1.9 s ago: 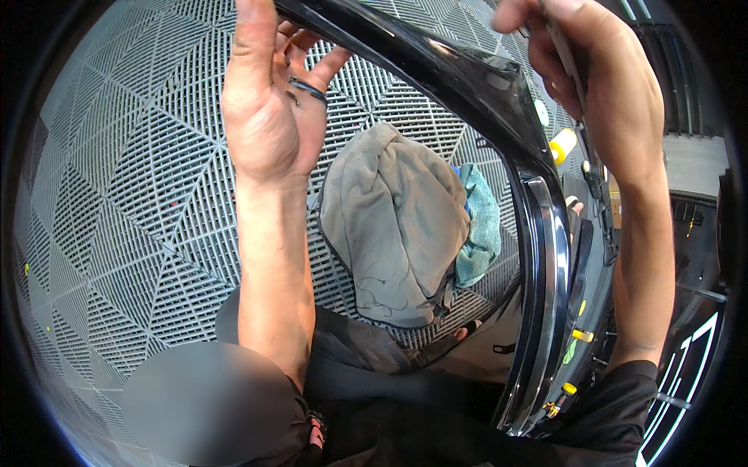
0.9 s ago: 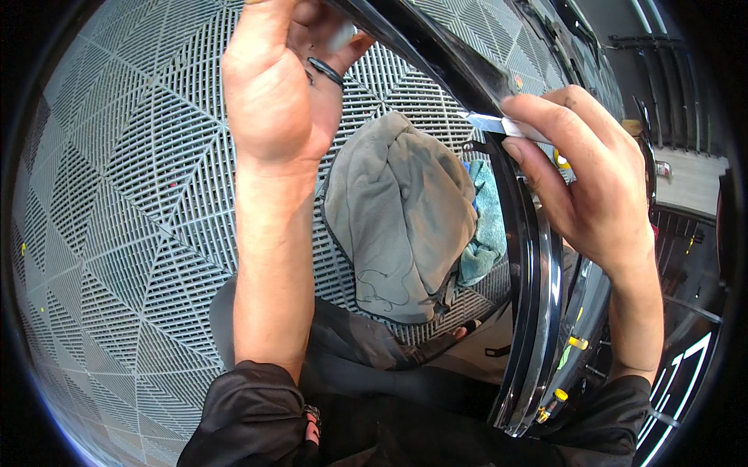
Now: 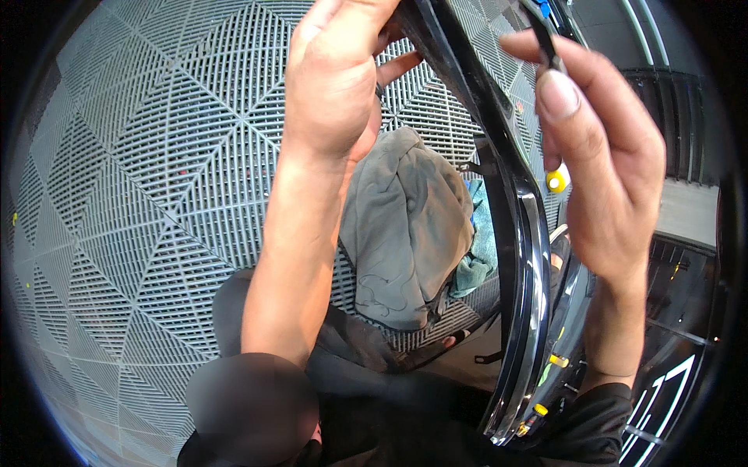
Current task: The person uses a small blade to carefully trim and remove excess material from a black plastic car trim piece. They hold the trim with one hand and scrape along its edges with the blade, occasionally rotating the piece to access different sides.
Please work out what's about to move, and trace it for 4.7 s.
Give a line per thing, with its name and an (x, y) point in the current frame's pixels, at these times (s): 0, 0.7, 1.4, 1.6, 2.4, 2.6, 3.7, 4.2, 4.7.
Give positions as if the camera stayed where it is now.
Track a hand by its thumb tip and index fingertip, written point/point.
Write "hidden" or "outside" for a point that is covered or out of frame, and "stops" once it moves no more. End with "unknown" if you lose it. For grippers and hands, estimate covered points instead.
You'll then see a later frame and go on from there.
glossy black car trim piece: (514, 169) (543, 192) (551, 167) (556, 167) (577, 174) (580, 173) (586, 175) stops
slim metal utility knife: (553, 64) (376, 96) (381, 56) (381, 55) (403, 65) (403, 65) (417, 74) (422, 79) (428, 86)
right hand: (550, 76)/(514, 42) (385, 89)/(340, 54) (386, 62)/(342, 24) (386, 61)/(334, 26) (401, 85)/(371, 33) (403, 87)/(364, 37) (431, 88)/(365, 54) (442, 89)/(366, 49) (453, 100)/(368, 52)

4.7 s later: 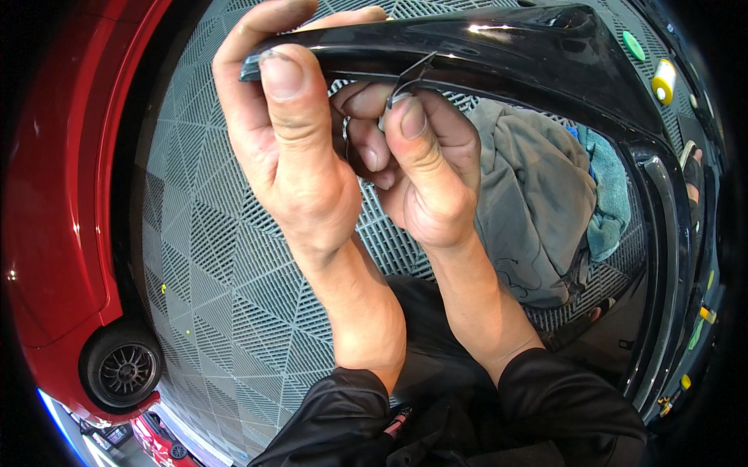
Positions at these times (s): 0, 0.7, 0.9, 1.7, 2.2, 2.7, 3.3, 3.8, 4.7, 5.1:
slim metal utility knife: (394, 102) (408, 105) (411, 105) (426, 108) (442, 111) (455, 118) (471, 124) (481, 128) (515, 139) (371, 155)
left hand: (203, 86)/outside (199, 103)/(273, 7) (190, 102)/outside (212, 78)/outside (217, 79)/(275, 4) (208, 82)/(271, 7) (211, 85)/(271, 3) (210, 85)/(270, 3) (212, 82)/(268, 5) (209, 79)/outside
right hand: (413, 107)/(335, 105) (432, 115)/(350, 110) (437, 113)/(355, 106) (452, 112)/(377, 99) (466, 122)/(390, 109) (482, 124)/(407, 105) (504, 132)/(438, 104) (507, 136)/(450, 111) (535, 148)/(491, 114) (366, 176)/(340, 146)

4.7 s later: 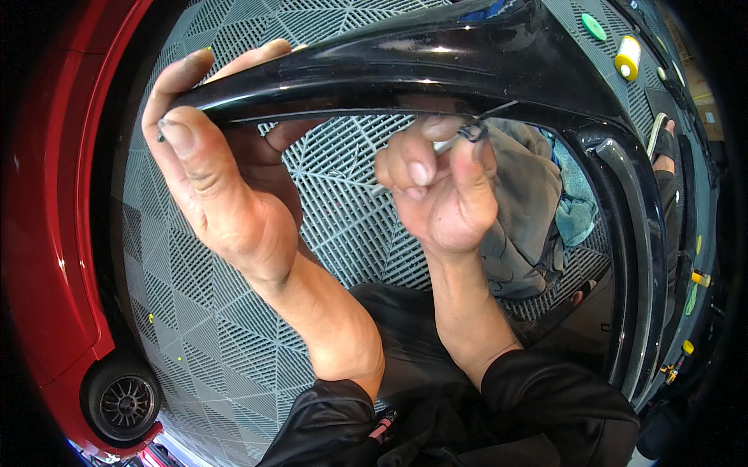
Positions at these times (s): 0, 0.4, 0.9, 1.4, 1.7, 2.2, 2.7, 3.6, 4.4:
glossy black car trim piece: (575, 91) (539, 84) hidden hidden hidden hidden hidden hidden hidden
slim metal utility knife: (450, 142) (303, 181) (264, 155) (269, 151) (267, 149) (267, 150) (276, 147) (289, 145) (306, 154)
left hand: (153, 136)/(197, 51) (147, 138)/(208, 37) unknown
right hand: (475, 148)/(421, 122) (297, 203)/(276, 175) (263, 171)/(236, 153) (264, 167)/(248, 170) (264, 163)/(246, 169) (267, 153)/(246, 168) (276, 150)/(254, 170) (294, 150)/(263, 169) (316, 161)/(274, 179)

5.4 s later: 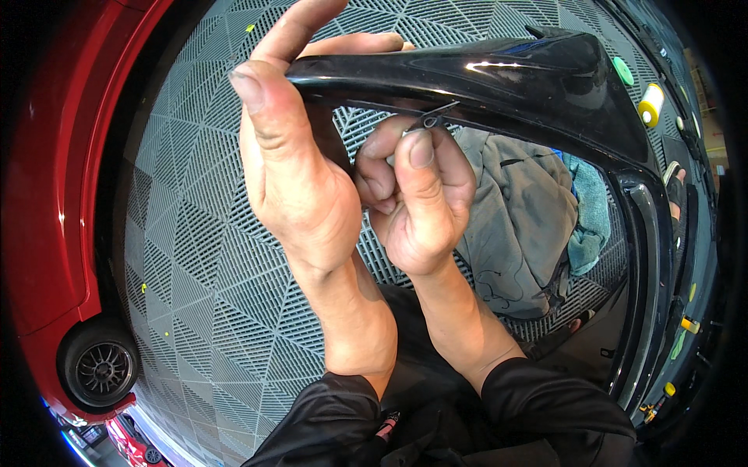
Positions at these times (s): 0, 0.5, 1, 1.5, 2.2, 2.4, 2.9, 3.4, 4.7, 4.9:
glossy black car trim piece: (601, 131) (604, 132) (605, 132) (613, 131) (616, 131) (617, 134) (617, 132) hidden (616, 142) (618, 145)
slim metal utility knife: (406, 134) (416, 138) (424, 151) (414, 133) (421, 132) (424, 132) (432, 134) (442, 139) (515, 186) (504, 187)
left hand: (186, 120)/outside (174, 122)/outside (176, 109)/outside (188, 128)/(321, 1) stops
right hand: (424, 140)/(364, 151) (432, 144)/(373, 155) (435, 157)/(377, 163) (418, 142)/(376, 140) (428, 145)/(379, 138) (433, 149)/(383, 142) (446, 148)/(392, 143) (458, 146)/(403, 145) (544, 209)/(481, 170) (511, 207)/(463, 161)

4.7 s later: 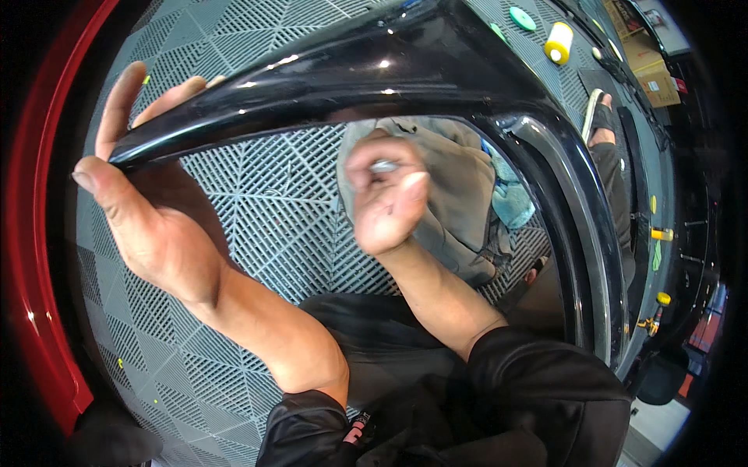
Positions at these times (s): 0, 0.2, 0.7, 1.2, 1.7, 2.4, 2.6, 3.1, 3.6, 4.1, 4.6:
glossy black car trim piece: (485, 82) (495, 85) (498, 88) (496, 91) (492, 91) (488, 89) stops
slim metal utility knife: (383, 167) (371, 173) (446, 194) (476, 177) (473, 165) (462, 157) (460, 158) (458, 158) (453, 158) (448, 158) (444, 158)
left hand: (76, 180)/(138, 75) (77, 171)/(135, 72) (80, 173)/(145, 71) (78, 156)/(133, 73) (80, 159)/(135, 72) (79, 164)/(137, 72) (78, 164)/(133, 74) (80, 164)/(134, 74) (76, 168)/(134, 74) (79, 166)/(132, 75) (73, 169)/(133, 72)
right hand: (418, 181)/(348, 162) (378, 191)/(325, 160) (452, 199)/(421, 164) (489, 180)/(471, 143) (474, 159)/(458, 137) (461, 147)/(445, 134) (461, 148)/(442, 135) (461, 151)/(442, 133) (457, 143)/(435, 158) (453, 144)/(428, 154) (452, 147)/(421, 137)

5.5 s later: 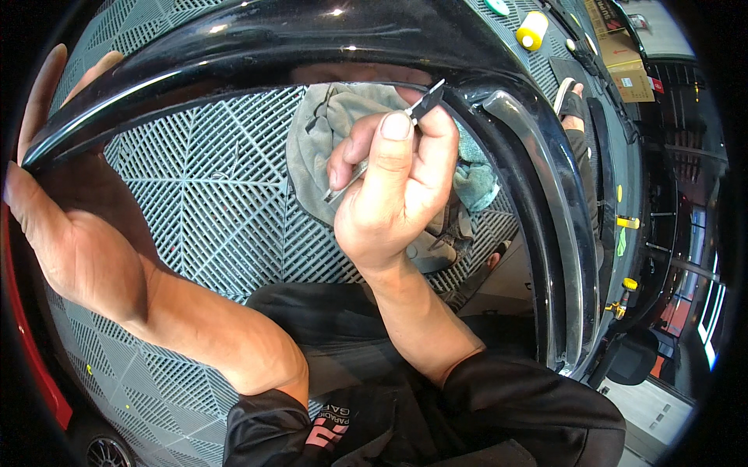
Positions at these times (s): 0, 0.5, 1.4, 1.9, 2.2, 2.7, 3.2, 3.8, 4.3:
slim metal utility knife: (389, 137) (387, 138) (382, 147) (373, 155) (370, 155) (368, 158) (366, 161) (368, 164) (375, 156)
right hand: (397, 124)/(391, 90) (392, 124)/(384, 93) (390, 126)/(381, 92) (388, 128)/(372, 92) (386, 130)/(378, 95) (385, 130)/(366, 96) (384, 130)/(364, 93) (390, 131)/(365, 98) (395, 132)/(363, 101)

